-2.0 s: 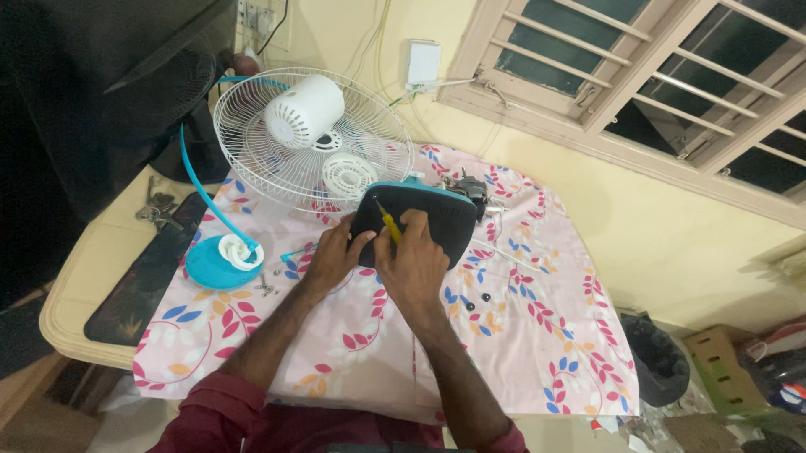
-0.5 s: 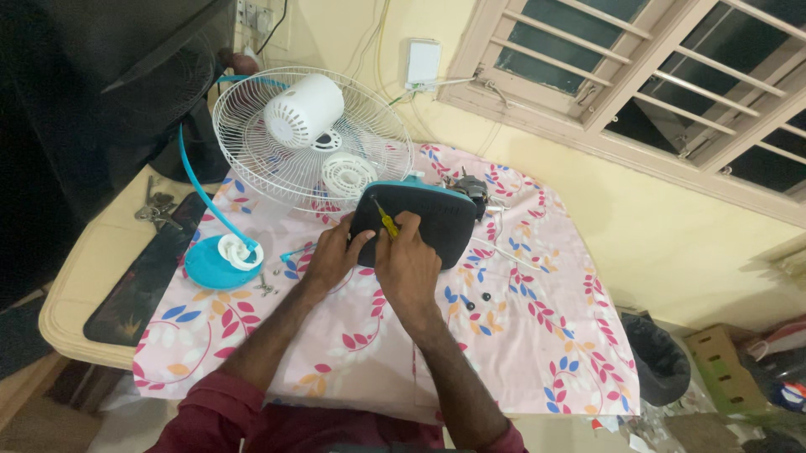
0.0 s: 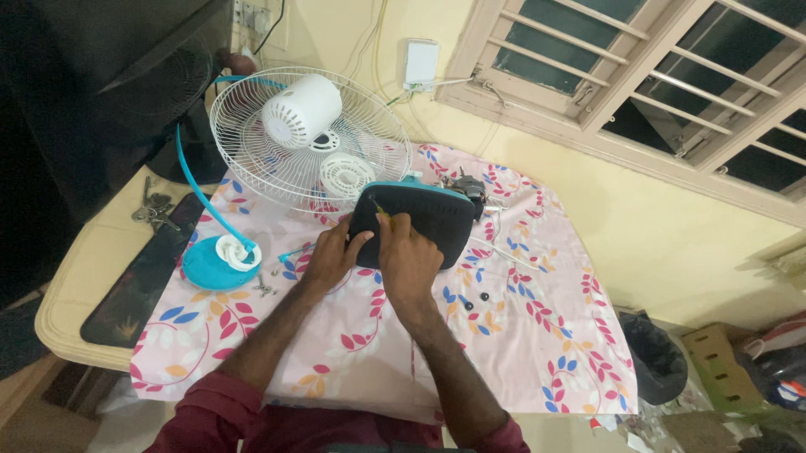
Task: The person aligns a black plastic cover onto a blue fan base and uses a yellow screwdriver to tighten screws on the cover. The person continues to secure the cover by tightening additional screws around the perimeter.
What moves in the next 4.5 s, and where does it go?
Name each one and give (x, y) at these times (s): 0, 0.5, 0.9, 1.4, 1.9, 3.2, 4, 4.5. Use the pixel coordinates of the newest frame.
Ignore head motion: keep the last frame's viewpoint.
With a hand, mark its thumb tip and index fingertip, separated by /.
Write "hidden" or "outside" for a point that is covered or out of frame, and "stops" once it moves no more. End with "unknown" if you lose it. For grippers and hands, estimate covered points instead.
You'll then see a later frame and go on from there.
blue fan base with black cover: (414, 224) (415, 223) (415, 224) (414, 224) (412, 226) (401, 217) stops
yellow screwdriver: (384, 219) (382, 218) (380, 221) (381, 215) (416, 269) (420, 313) stops
left hand: (370, 232)/(361, 215) (370, 232)/(359, 212) (364, 233)/(359, 215) (371, 232)/(363, 214) (370, 230)/(355, 215) (379, 243)/(348, 205) (370, 236)/(348, 205) (381, 246)/(350, 204)
right hand: (379, 216)/(394, 231) (375, 222)/(390, 228) (364, 224)/(391, 218) (383, 213)/(392, 232) (412, 273)/(418, 268) (473, 260)/(472, 247) (456, 254)/(454, 239) (486, 266)/(489, 252)

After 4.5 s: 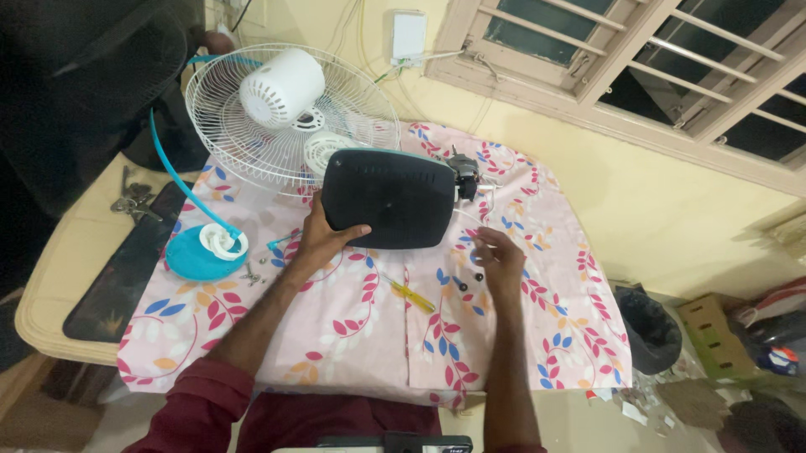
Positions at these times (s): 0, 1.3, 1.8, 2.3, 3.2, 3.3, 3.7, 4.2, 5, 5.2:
small black rubber foot with screw: (479, 277) (437, 245) (431, 244) (433, 242) (433, 246) (433, 246) (437, 244) (431, 245) stops
right hand: (475, 244)/(478, 229) (438, 249)/(442, 237) (431, 248)/(435, 236) (436, 248)/(439, 240) (440, 248)/(440, 240) (439, 248)/(439, 242) (439, 246)/(445, 239) (435, 243)/(446, 217) stops

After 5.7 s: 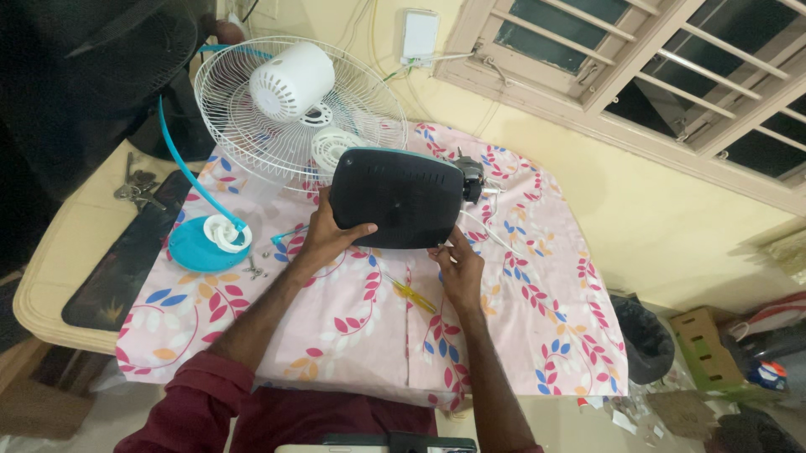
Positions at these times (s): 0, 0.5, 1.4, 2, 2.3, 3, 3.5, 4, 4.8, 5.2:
yellow screwdriver: (413, 296) (413, 296) (413, 296) (407, 290) (452, 269) (448, 275) stops
right hand: (444, 250)/(450, 222) (441, 248)/(449, 224) (456, 251)/(455, 233) (417, 296)/(419, 288) (449, 272)/(456, 268) (447, 280)/(451, 280) (443, 275)/(450, 278) (440, 276)/(449, 269) stops

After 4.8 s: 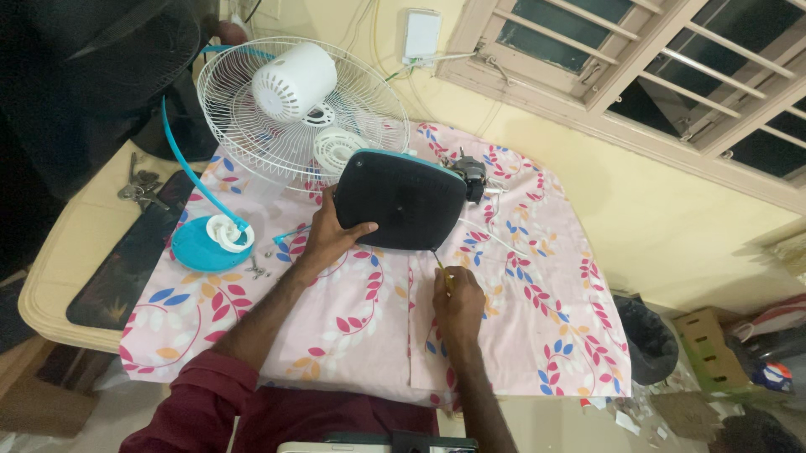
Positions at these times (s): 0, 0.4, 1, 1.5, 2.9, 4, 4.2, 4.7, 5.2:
yellow screwdriver: (445, 276) (447, 274) (448, 275) (443, 263) (439, 260) (443, 256) stops
left hand: (373, 226)/(343, 189) (374, 225)/(343, 189) (375, 225)/(343, 188) (379, 227)/(349, 189) (384, 233)/(382, 177) (367, 213)/(348, 199) stops

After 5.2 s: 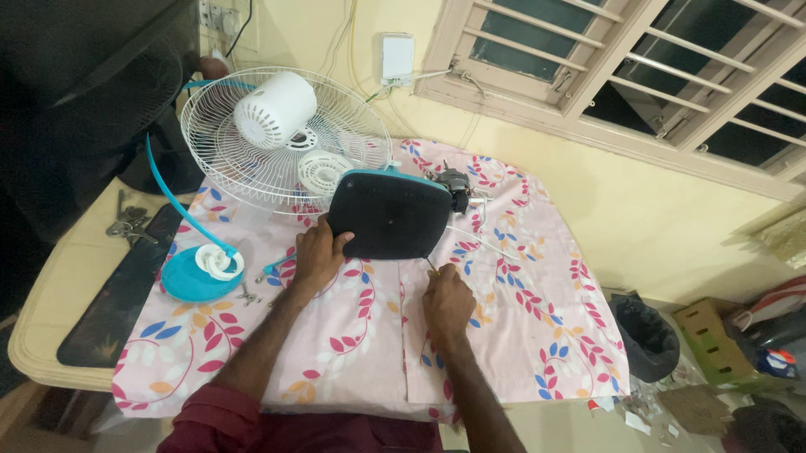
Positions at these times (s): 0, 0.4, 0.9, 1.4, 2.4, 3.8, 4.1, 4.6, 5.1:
right hand: (433, 272)/(442, 280) (426, 274)/(440, 270) (433, 271)/(439, 274) (430, 277)/(438, 271) (435, 275)/(442, 273) (422, 268)/(432, 270) (422, 275)/(435, 268) (432, 275)/(439, 269) (420, 252)/(426, 248)

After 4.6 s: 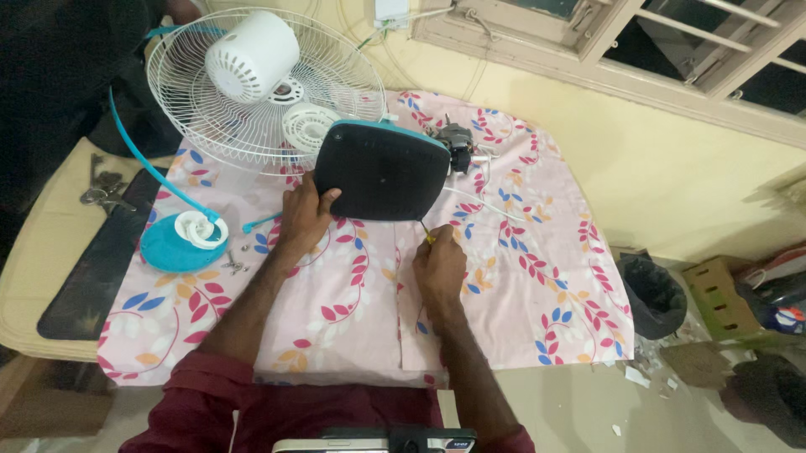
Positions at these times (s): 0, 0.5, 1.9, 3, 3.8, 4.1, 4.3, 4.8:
right hand: (428, 242)/(435, 235) (416, 219)/(421, 214) (421, 241)/(432, 240) stops

